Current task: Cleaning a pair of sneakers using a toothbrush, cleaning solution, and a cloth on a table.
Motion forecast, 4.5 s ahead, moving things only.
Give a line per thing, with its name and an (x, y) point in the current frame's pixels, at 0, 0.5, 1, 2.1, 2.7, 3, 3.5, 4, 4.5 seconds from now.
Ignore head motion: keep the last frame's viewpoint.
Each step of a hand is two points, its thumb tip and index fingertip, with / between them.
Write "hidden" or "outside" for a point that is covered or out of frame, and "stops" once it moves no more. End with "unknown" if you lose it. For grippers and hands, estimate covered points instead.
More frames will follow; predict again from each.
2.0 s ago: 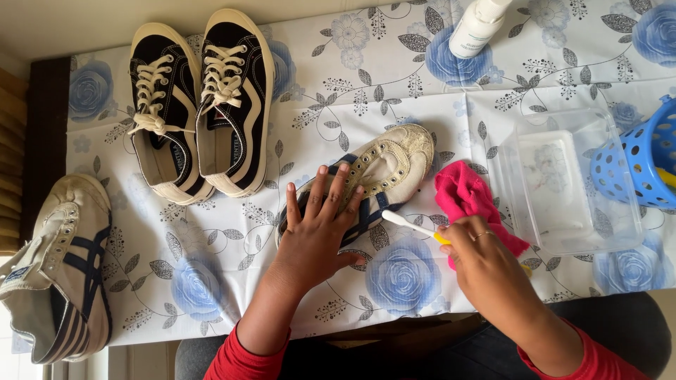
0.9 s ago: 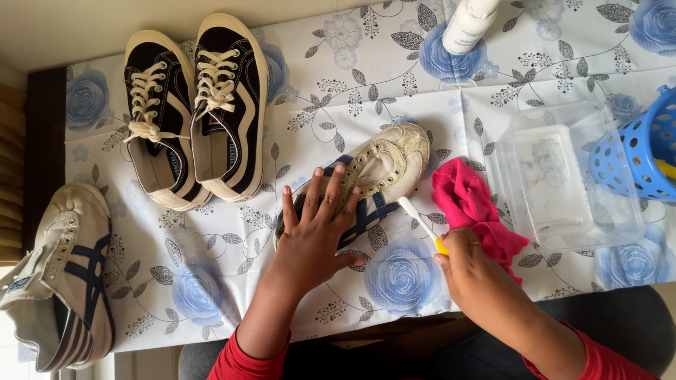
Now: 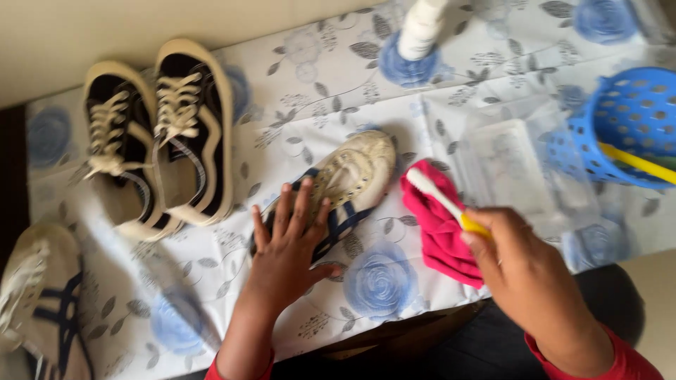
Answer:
yellow and white toothbrush: (481, 230) (540, 185) (528, 189) (540, 186) stops
pink cloth: (444, 227) (444, 227) (444, 227) (441, 204) (400, 225) (398, 225) (390, 228) (388, 230) (368, 254)
left hand: (340, 272)/(328, 200) (336, 272)/(323, 201) (331, 272)/(318, 200) (341, 264)/(326, 200) (344, 268)/(327, 200) (343, 267)/(328, 199) (342, 267)/(328, 200) (340, 270)/(327, 199) (317, 288)/(320, 210)
right hand: (468, 241)/(473, 216) (534, 189)/(534, 175) (519, 195)/(525, 178) (425, 242)/(421, 242) (346, 241)/(346, 196) (360, 228)/(355, 219) (349, 230)/(340, 226) (346, 252)/(338, 255) (324, 287)/(317, 286)

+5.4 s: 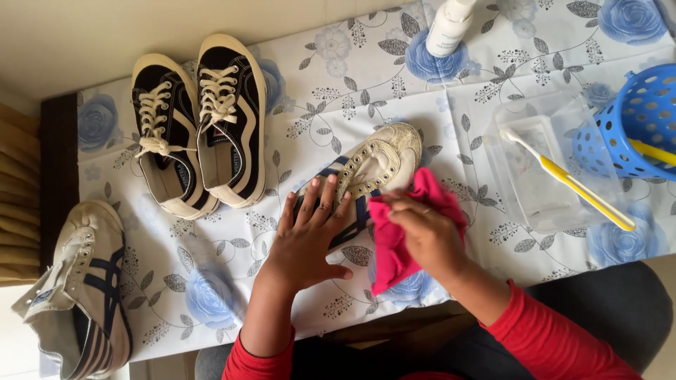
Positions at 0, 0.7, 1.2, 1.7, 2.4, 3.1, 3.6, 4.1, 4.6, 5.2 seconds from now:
white sneaker with navy stripes: (356, 185) (357, 185) (356, 184) (355, 183) (357, 188) (357, 195) (350, 208) (357, 222) (359, 248) (352, 193)
pink cloth: (412, 230) (424, 217) (407, 228) (408, 228) (449, 233) stops
left hand: (353, 282)/(349, 195) (356, 282)/(349, 196) (330, 263)/(347, 196) (344, 265)/(349, 193) (351, 251)/(344, 175) (379, 261)/(341, 206) (341, 221)/(342, 199) (345, 210)/(349, 205) (360, 294)/(370, 209) (355, 206)/(346, 181)
right hand: (397, 214)/(385, 212) (408, 205)/(394, 204) (331, 265)/(330, 264) (363, 241)/(362, 246) (422, 236)/(421, 230) (396, 218)/(364, 196) (351, 265)/(367, 201) (397, 235)/(366, 207) (413, 331)/(402, 281) (392, 171)/(396, 170)

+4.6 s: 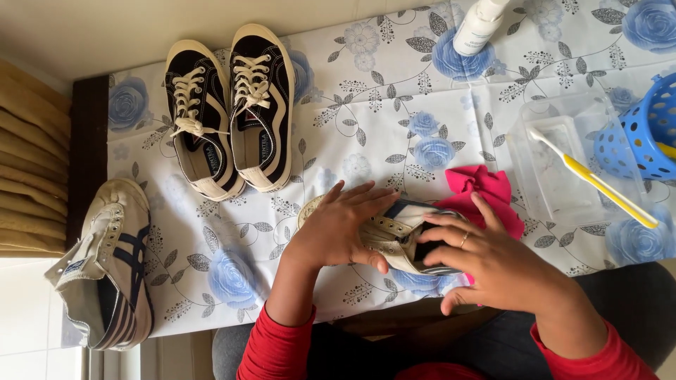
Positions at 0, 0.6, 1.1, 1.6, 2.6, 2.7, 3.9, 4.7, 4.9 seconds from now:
white sneaker with navy stripes: (387, 232) (379, 181) (386, 183) (396, 181) stops
yellow and white toothbrush: (590, 177) (590, 177) (590, 177) (590, 177) (574, 169) (577, 160) (575, 174) stops
left hand: (389, 274)/(398, 195) (383, 192)/(373, 169) (397, 197)/(386, 182) (396, 194)/(408, 168) (388, 195)/(394, 169) stops
right hand: (438, 314)/(428, 266) (420, 161)/(423, 160) (410, 177)/(424, 175) (524, 177)/(523, 161) (600, 196)/(577, 155) (597, 191)/(579, 153) (585, 188)/(570, 157) (567, 192)/(573, 164) (575, 191)/(573, 163)

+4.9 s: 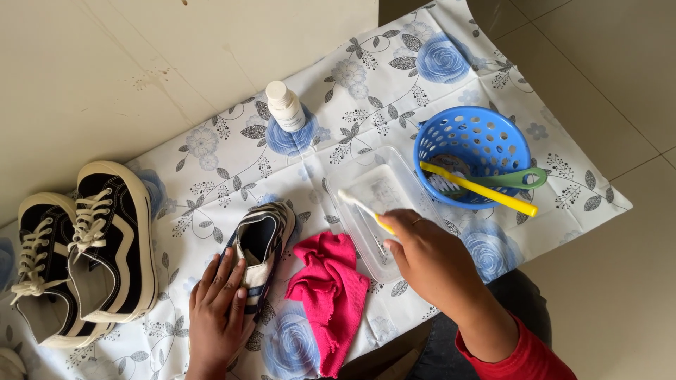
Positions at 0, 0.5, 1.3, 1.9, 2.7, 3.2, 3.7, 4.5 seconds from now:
yellow and white toothbrush: (392, 230) (395, 225) (387, 230) (390, 224) (300, 304) (304, 298) (302, 296) (299, 295)
left hand: (240, 291)/(244, 260) (239, 292)/(243, 261) (240, 290)/(234, 258) (239, 289)/(234, 257) (240, 295)/(240, 271) (241, 285)/(238, 291) (240, 283)/(243, 258) (237, 284)/(243, 256)
right hand: (392, 244)/(382, 219) (391, 239)/(386, 215) (396, 243)/(379, 220) (396, 237)/(382, 216) (302, 313)/(287, 295) (306, 307)/(294, 292) (312, 304)/(297, 295) (319, 303)/(299, 295)

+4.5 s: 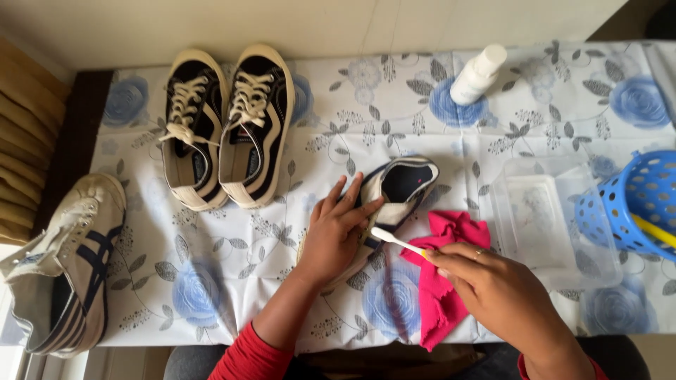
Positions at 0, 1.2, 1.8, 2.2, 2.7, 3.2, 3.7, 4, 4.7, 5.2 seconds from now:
yellow and white toothbrush: (435, 258) (439, 254) (445, 253) (432, 254) (450, 253) (437, 254) (437, 256) (436, 254) (437, 254) (450, 257)
right hand: (453, 274)/(431, 257) (449, 270)/(434, 252) (457, 268)/(441, 252) (439, 269)/(425, 251) (461, 269)/(448, 252) (446, 268)/(431, 251) (447, 271)/(435, 256) (445, 270)/(433, 255) (445, 268)/(431, 253) (460, 271)/(450, 258)

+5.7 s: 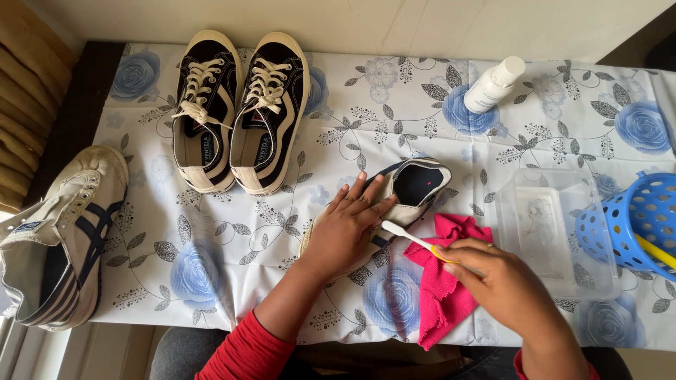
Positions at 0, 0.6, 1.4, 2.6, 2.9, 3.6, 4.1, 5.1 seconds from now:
yellow and white toothbrush: (444, 254) (440, 257) (434, 267) (433, 269) (438, 266) (429, 268) (435, 267) (425, 268)
left hand: (373, 221)/(393, 197) (366, 225)/(394, 198) (365, 224)/(392, 198) (361, 222)/(392, 198) (363, 222)/(392, 198) (358, 223)/(394, 197) (360, 223)/(393, 197) (363, 218)/(393, 198)
right hand: (451, 270)/(440, 254) (448, 271)/(435, 256) (442, 281)/(436, 269) (440, 285)/(426, 268) (443, 280)/(432, 267) (435, 281)/(425, 270) (440, 280)/(434, 275) (430, 281)/(419, 268)

